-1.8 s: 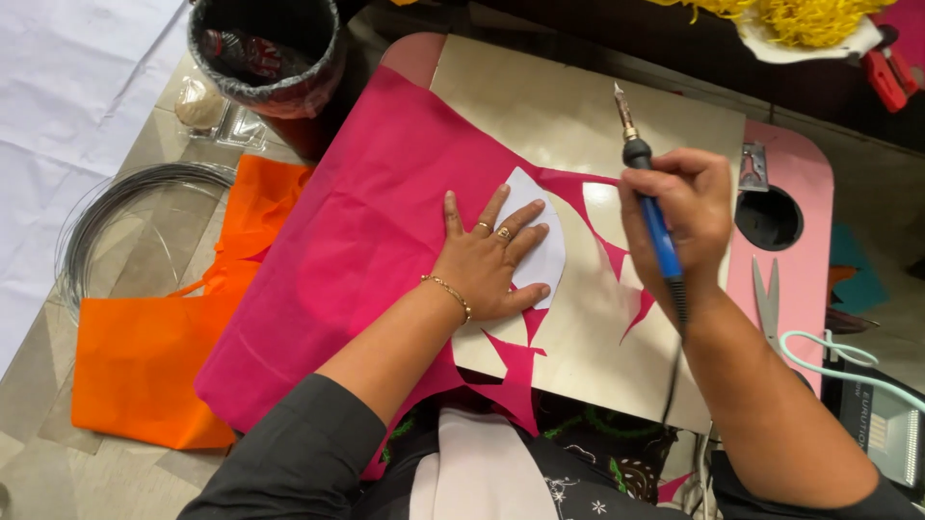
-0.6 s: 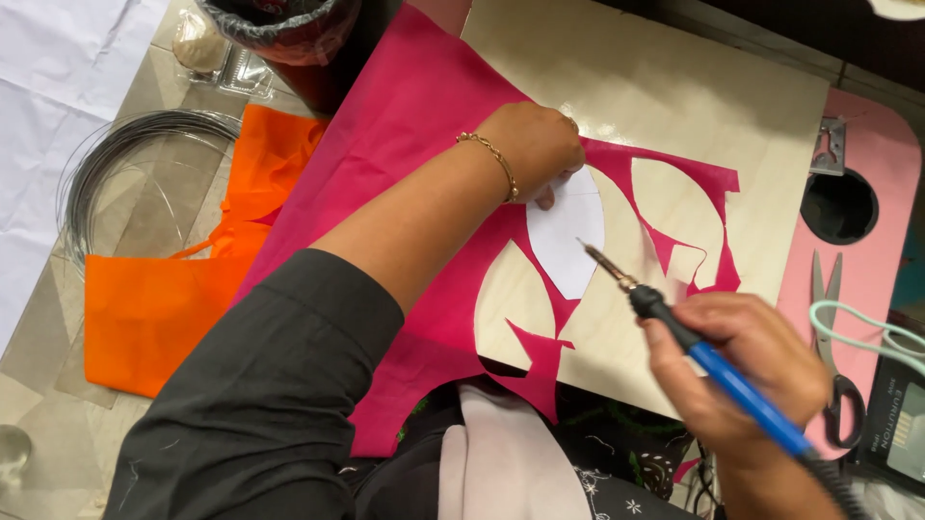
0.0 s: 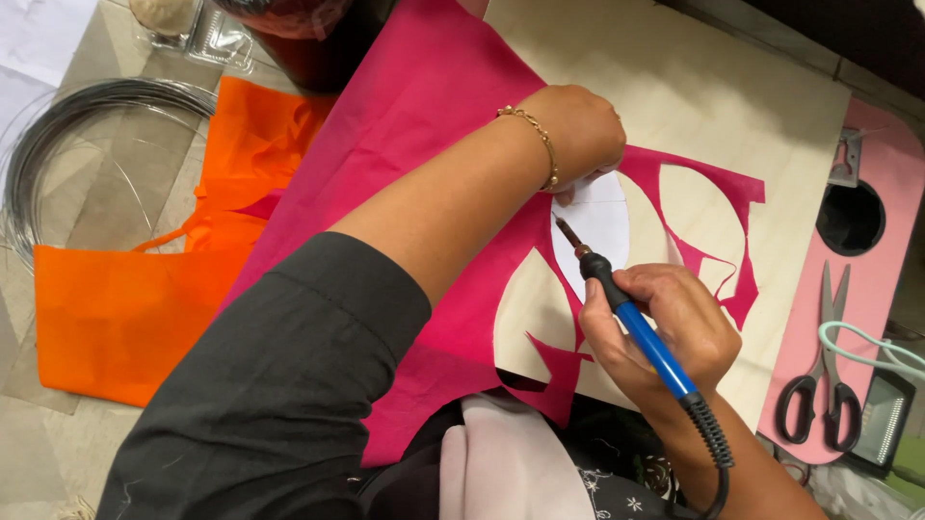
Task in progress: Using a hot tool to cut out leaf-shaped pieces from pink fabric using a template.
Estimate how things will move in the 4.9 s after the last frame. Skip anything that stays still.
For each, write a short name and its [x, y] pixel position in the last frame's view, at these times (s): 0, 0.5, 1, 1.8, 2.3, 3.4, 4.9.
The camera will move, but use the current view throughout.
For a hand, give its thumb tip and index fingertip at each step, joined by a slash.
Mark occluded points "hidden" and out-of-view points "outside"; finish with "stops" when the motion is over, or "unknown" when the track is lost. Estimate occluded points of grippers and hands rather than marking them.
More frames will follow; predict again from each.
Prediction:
blue soldering iron: [636, 324] [625, 314] [622, 311] [623, 313] [619, 306] [623, 320] [634, 340]
left hand: [548, 187]/[577, 175] [556, 201]/[576, 173] [559, 193]/[578, 169] [558, 193]/[574, 171] [559, 192]/[575, 171] [548, 207]/[577, 172] [547, 204]/[579, 180]
right hand: [597, 279]/[622, 288] [585, 269]/[611, 277] [584, 268]/[605, 276] [588, 272]/[607, 283] [588, 266]/[607, 277] [587, 280]/[606, 295] [592, 300]/[613, 313]

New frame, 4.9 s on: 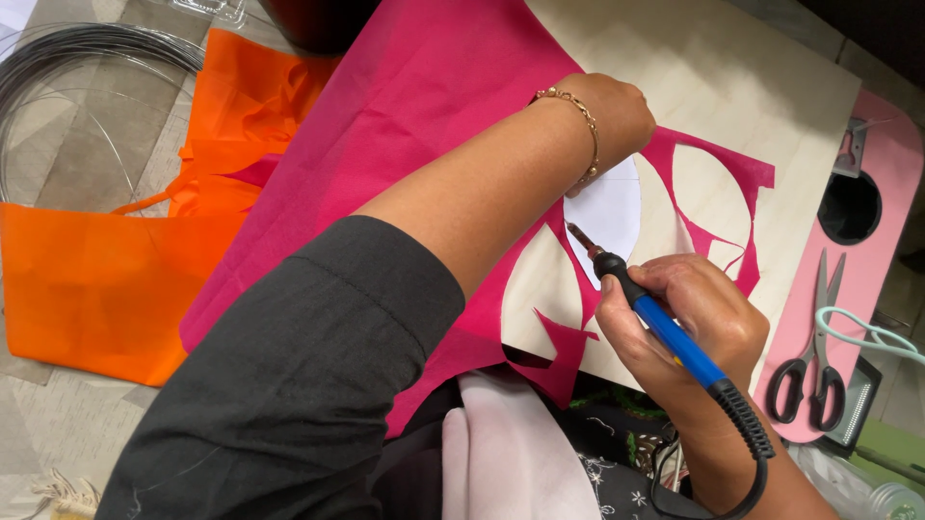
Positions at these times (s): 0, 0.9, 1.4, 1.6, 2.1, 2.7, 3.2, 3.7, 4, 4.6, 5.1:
blue soldering iron: [656, 318] [661, 327] [665, 332] [669, 335] [677, 338] [691, 338] [704, 340] [710, 343] [712, 345] [715, 349] [720, 356]
left hand: [559, 181]/[592, 158] [560, 209]/[602, 163] [565, 226]/[607, 164] [564, 224]/[604, 166] [562, 226]/[602, 168] [559, 229]/[599, 168] [562, 233]/[599, 168] [560, 228]/[595, 170] [557, 225]/[599, 166] [564, 247]/[608, 159] [564, 246]/[608, 159]
right hand: [613, 277]/[635, 290] [619, 288]/[642, 302] [622, 294]/[646, 306] [623, 296]/[647, 307] [630, 298]/[650, 309] [635, 302]/[663, 311] [640, 304]/[667, 312] [646, 310]/[676, 315] [649, 315]/[678, 317] [652, 317]/[679, 319] [656, 324]/[685, 326]

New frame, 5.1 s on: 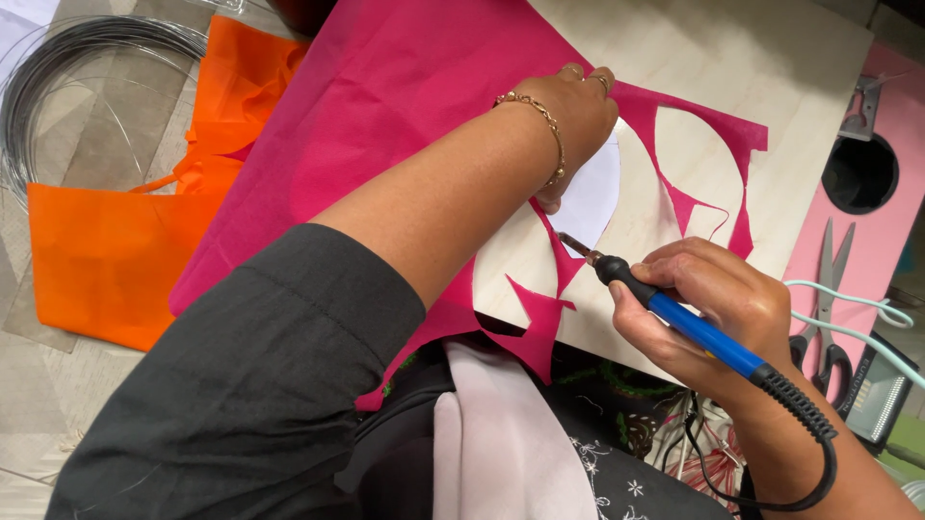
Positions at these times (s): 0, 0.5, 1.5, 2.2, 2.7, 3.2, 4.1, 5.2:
blue soldering iron: [678, 315] [682, 322] [689, 335] [704, 338] [688, 326] [690, 328] [698, 338] [701, 337]
left hand: [540, 216]/[588, 126] [541, 216]/[589, 123] [540, 218]/[588, 123] [538, 217]/[587, 125] [538, 220]/[589, 123] [533, 217]/[587, 123] [555, 237]/[595, 121] [553, 239]/[599, 118]
right hand: [614, 284]/[643, 286] [616, 290]/[644, 292] [625, 304]/[651, 304] [631, 305]/[662, 304] [623, 293]/[649, 295] [625, 297]/[651, 299] [633, 310]/[660, 310] [633, 309]/[660, 306]

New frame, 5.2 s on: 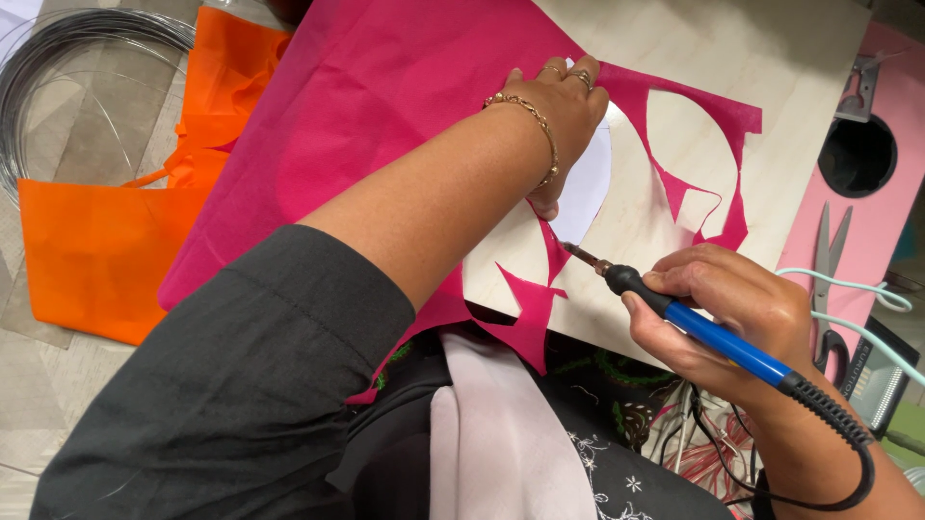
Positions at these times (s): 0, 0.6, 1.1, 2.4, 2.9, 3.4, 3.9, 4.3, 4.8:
blue soldering iron: [694, 324] [701, 331] [706, 340] [720, 302] [721, 290] [733, 277] [740, 269] [749, 273] [756, 278]
left hand: [546, 228]/[591, 104] [544, 226]/[591, 104] [545, 227]/[590, 106] [543, 226]/[588, 108] [571, 239]/[592, 103] stops
right hand: [625, 296]/[652, 292] [632, 305]/[657, 301] [636, 314]/[663, 312] [648, 286]/[676, 282] [649, 283]/[679, 272] [661, 274]/[687, 270] [669, 269]/[688, 264] [677, 271]/[694, 262] [685, 274]/[699, 272]

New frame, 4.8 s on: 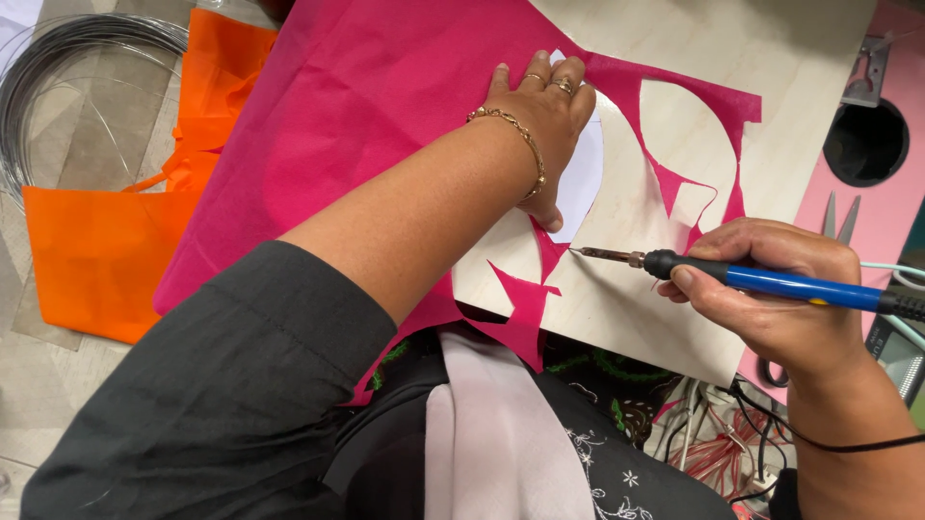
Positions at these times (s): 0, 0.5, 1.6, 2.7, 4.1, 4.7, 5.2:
blue soldering iron: [744, 277] [793, 238] [626, 116] [623, 118] outside outside outside
white leaf-shaped paper template: [577, 152] [579, 153] [554, 148] [555, 147] [554, 126] stops
pink fabric sheet: [397, 150] [397, 150] [369, 182] [351, 158] [338, 124] stops
left hand: [555, 241]/[585, 92] [555, 233]/[568, 97] [551, 355]/[551, 279] [552, 221]/[544, 156] [637, 238]/[562, 137] [643, 233]/[559, 118] [642, 234]/[564, 118]
right hand: [671, 274]/[686, 271] [748, 216]/[763, 220] [557, 163]/[605, 101] [560, 166]/[600, 98] [589, 19]/[609, 6] [575, 18]/[589, 9] [544, 44]/[562, 44]

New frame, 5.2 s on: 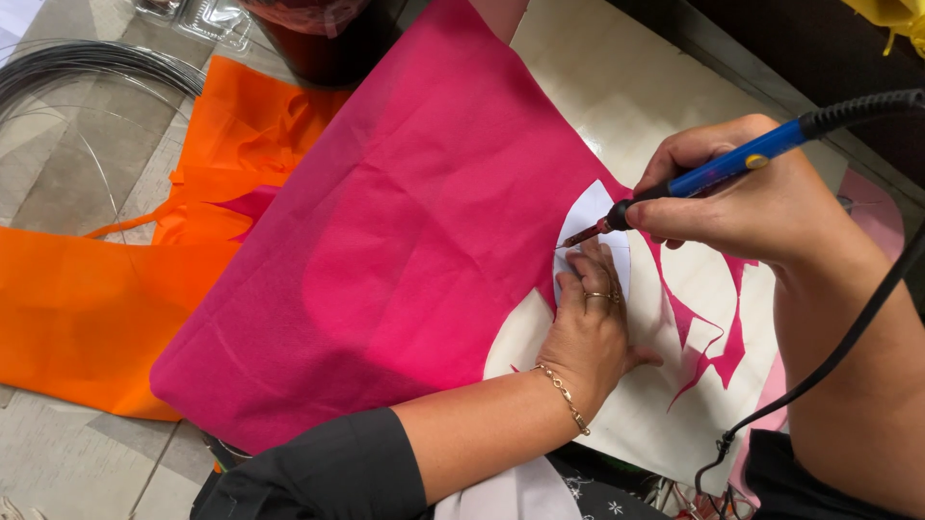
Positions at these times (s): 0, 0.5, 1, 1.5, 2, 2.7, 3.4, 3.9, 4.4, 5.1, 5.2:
blue soldering iron: [699, 179] [689, 179] [688, 175] [692, 166] [697, 159] [707, 143] [714, 138] [719, 133] [723, 127] [730, 125] [732, 125]
left hand: [665, 354]/[609, 247] [665, 352]/[607, 248] [663, 354]/[605, 247] [664, 356]/[608, 246] [667, 355]/[597, 290] [670, 352]/[600, 245] [681, 347]/[599, 245] [679, 344]/[603, 239] [680, 339]/[604, 234] [682, 332]/[608, 226] [680, 330]/[609, 226]
right hand: [630, 213]/[646, 217] [625, 215]/[640, 218] [628, 211]/[639, 211] [627, 202]/[641, 209] [630, 195]/[646, 198] [640, 180]/[649, 183] [646, 175]/[656, 174] [654, 167]/[661, 167] [655, 161]/[667, 161] [667, 158]/[674, 161] [665, 160]/[674, 159]

